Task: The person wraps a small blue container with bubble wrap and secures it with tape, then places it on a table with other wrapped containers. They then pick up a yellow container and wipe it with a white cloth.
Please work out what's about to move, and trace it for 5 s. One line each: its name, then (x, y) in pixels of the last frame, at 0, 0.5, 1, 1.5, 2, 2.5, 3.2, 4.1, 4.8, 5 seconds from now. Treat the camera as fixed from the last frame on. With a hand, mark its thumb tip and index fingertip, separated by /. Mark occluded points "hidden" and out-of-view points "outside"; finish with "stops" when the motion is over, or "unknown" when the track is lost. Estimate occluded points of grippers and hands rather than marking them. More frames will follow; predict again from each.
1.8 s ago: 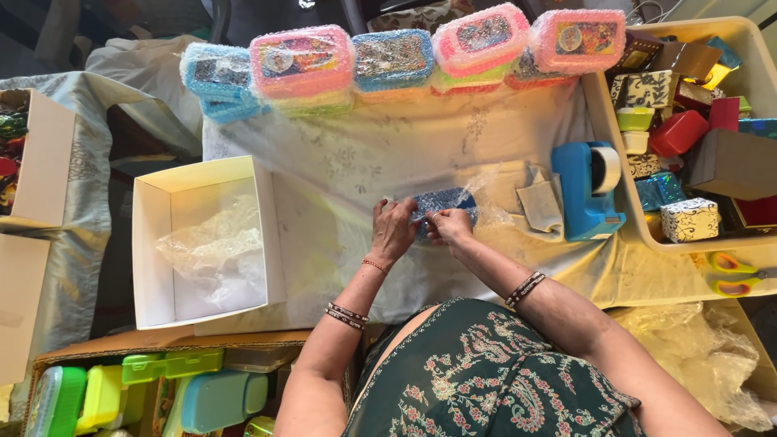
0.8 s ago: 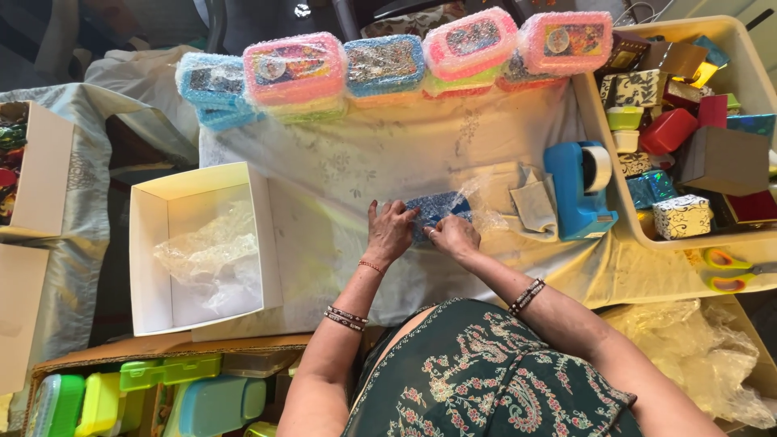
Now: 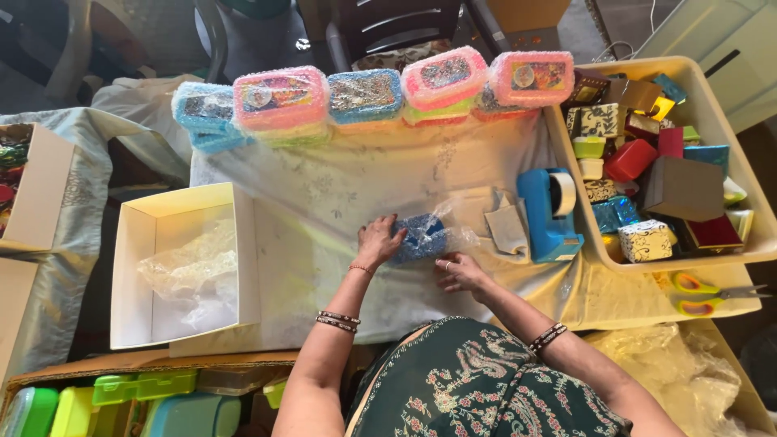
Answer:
small blue container in bubble wrap: (420, 238) (436, 223) (441, 229) (438, 236) (437, 239) (441, 236) stops
left hand: (405, 230)/(395, 214) (419, 241)/(406, 210) (431, 233)/(424, 212) (435, 235)/(426, 224) (427, 230)/(418, 217) (429, 220)/(433, 209) (450, 252)/(410, 201) (432, 245)/(418, 228) (437, 232)/(424, 219) (438, 234)/(430, 220)
right hand: (438, 261)/(438, 260) (459, 230)/(461, 204) (460, 235)/(461, 211) (454, 237)/(449, 232) (455, 234)/(452, 226) (455, 237)/(456, 229) (460, 235)/(458, 220) (468, 231)/(469, 218) (451, 231)/(452, 218) (451, 230)/(451, 219)

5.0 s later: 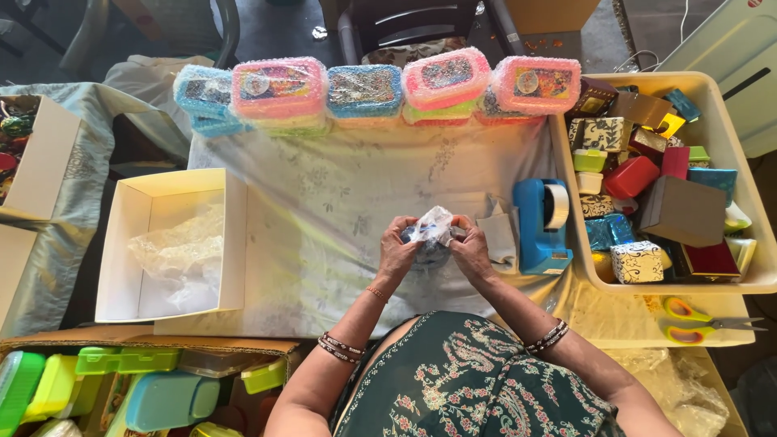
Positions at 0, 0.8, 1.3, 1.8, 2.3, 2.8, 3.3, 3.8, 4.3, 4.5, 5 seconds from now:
left hand: (426, 237)/(419, 223) (425, 227)/(418, 223) (425, 227)/(414, 207) (421, 215)/(417, 202) (430, 233)/(418, 217) (426, 239)/(422, 225) (428, 244)/(427, 232) (418, 240)/(424, 229) (415, 243)/(423, 226) (412, 238)/(402, 227) (422, 239)/(421, 240)

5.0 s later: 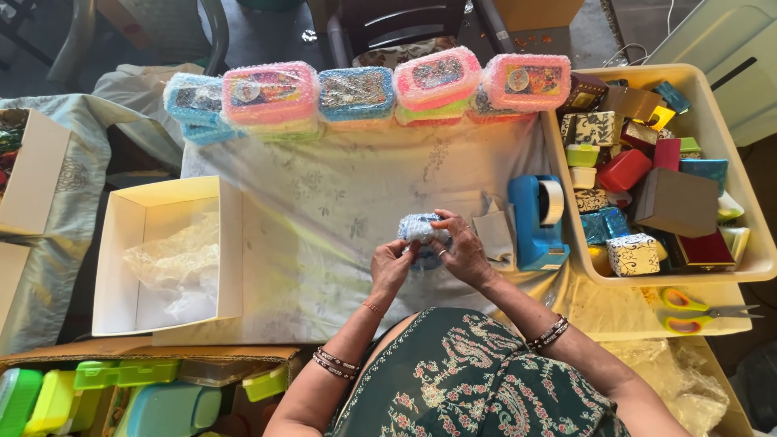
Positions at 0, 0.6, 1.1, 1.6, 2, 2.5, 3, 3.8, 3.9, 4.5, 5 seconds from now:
small blue container in bubble wrap: (421, 237) (422, 241) (425, 246) (430, 266) (420, 224) (429, 222) (435, 238) (444, 231) (449, 230) (443, 235) (439, 239)
left hand: (418, 242)/(417, 243) (420, 252)/(411, 222) (417, 240)/(415, 222) (423, 254)/(420, 245) (405, 218)/(401, 203) (406, 230)/(399, 208) (406, 219)/(411, 209) (409, 245)/(416, 231) (419, 254)/(414, 230) (432, 240)/(416, 228) (416, 240)/(412, 213)
right hand: (434, 244)/(436, 224) (435, 251)/(437, 235) (458, 225)/(452, 206) (434, 248)/(437, 229) (466, 224)/(459, 206) (462, 231)/(457, 216) (465, 236)/(458, 220) (471, 225)/(463, 217) (467, 228)/(466, 214) (451, 256)/(448, 218) (448, 257)/(444, 220)

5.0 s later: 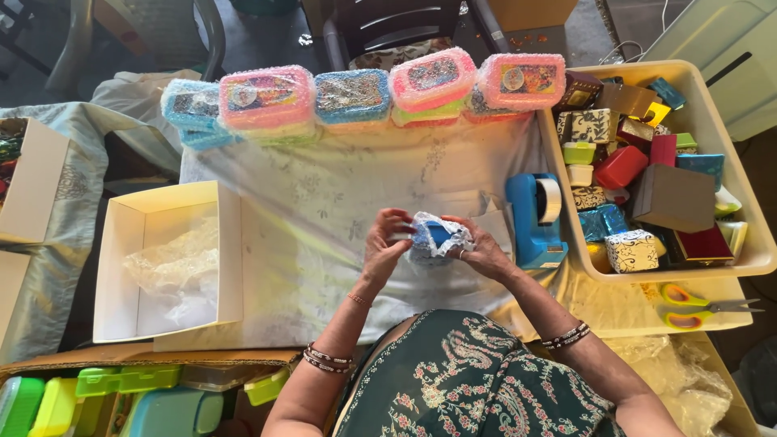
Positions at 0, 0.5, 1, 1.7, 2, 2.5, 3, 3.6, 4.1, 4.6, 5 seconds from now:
left hand: (414, 239)/(409, 213) (424, 244)/(419, 221) (432, 245)/(422, 220) (426, 234)/(410, 214) (424, 238)/(430, 214) (430, 248)/(431, 240) (435, 228)/(429, 222) (418, 243)/(404, 217) (428, 228)/(421, 221) (424, 230)/(412, 223) (428, 247)/(429, 232)
right hand: (446, 256)/(442, 219) (473, 246)/(457, 211) (445, 231)/(447, 219) (441, 245)/(455, 209) (447, 243)/(453, 210) (444, 234)/(457, 209) (443, 243)/(444, 223) (432, 254)/(443, 219) (435, 245)/(443, 210) (439, 237)/(446, 213) (440, 240)/(443, 218)

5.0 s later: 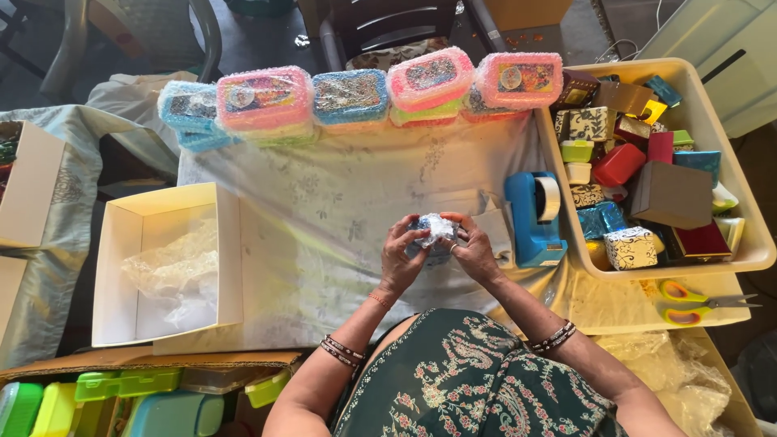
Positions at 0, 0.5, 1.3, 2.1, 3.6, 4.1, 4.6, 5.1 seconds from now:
small blue container in bubble wrap: (433, 237) (433, 237) (431, 235) (428, 237) (412, 228) (398, 222) (417, 225) (424, 233)
left hand: (426, 247)/(428, 232) (425, 241)/(426, 236) (434, 237)/(419, 221) (432, 244)/(420, 217) (408, 221)/(387, 208) (389, 212)/(371, 205) (416, 220)/(393, 204) (425, 234)/(404, 213)
right hand: (439, 240)/(442, 217) (449, 244)/(440, 230) (446, 241)/(438, 235) (435, 241)/(439, 215) (488, 263)/(487, 250) (587, 269)/(583, 264) (645, 271)/(633, 274) (550, 232)/(552, 236)

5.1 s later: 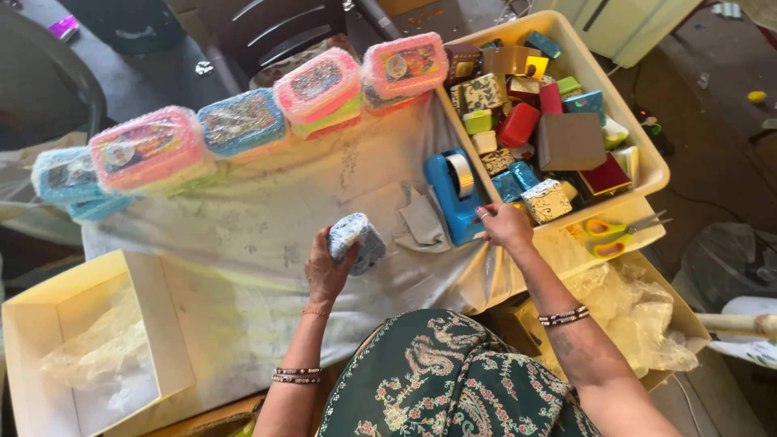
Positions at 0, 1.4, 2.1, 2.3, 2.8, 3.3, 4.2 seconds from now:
left hand: (357, 244)/(331, 227) (354, 244)/(328, 228) (355, 244)/(332, 228) (358, 245)/(335, 229) (361, 248)/(337, 229) (360, 257)/(348, 222) (357, 230)/(345, 226)
right hand: (478, 208)/(482, 211) (490, 232)/(492, 244) (487, 241)/(483, 248) (420, 244)/(417, 251) (367, 239)/(368, 246) (369, 238)/(371, 245) (368, 247)/(378, 243)

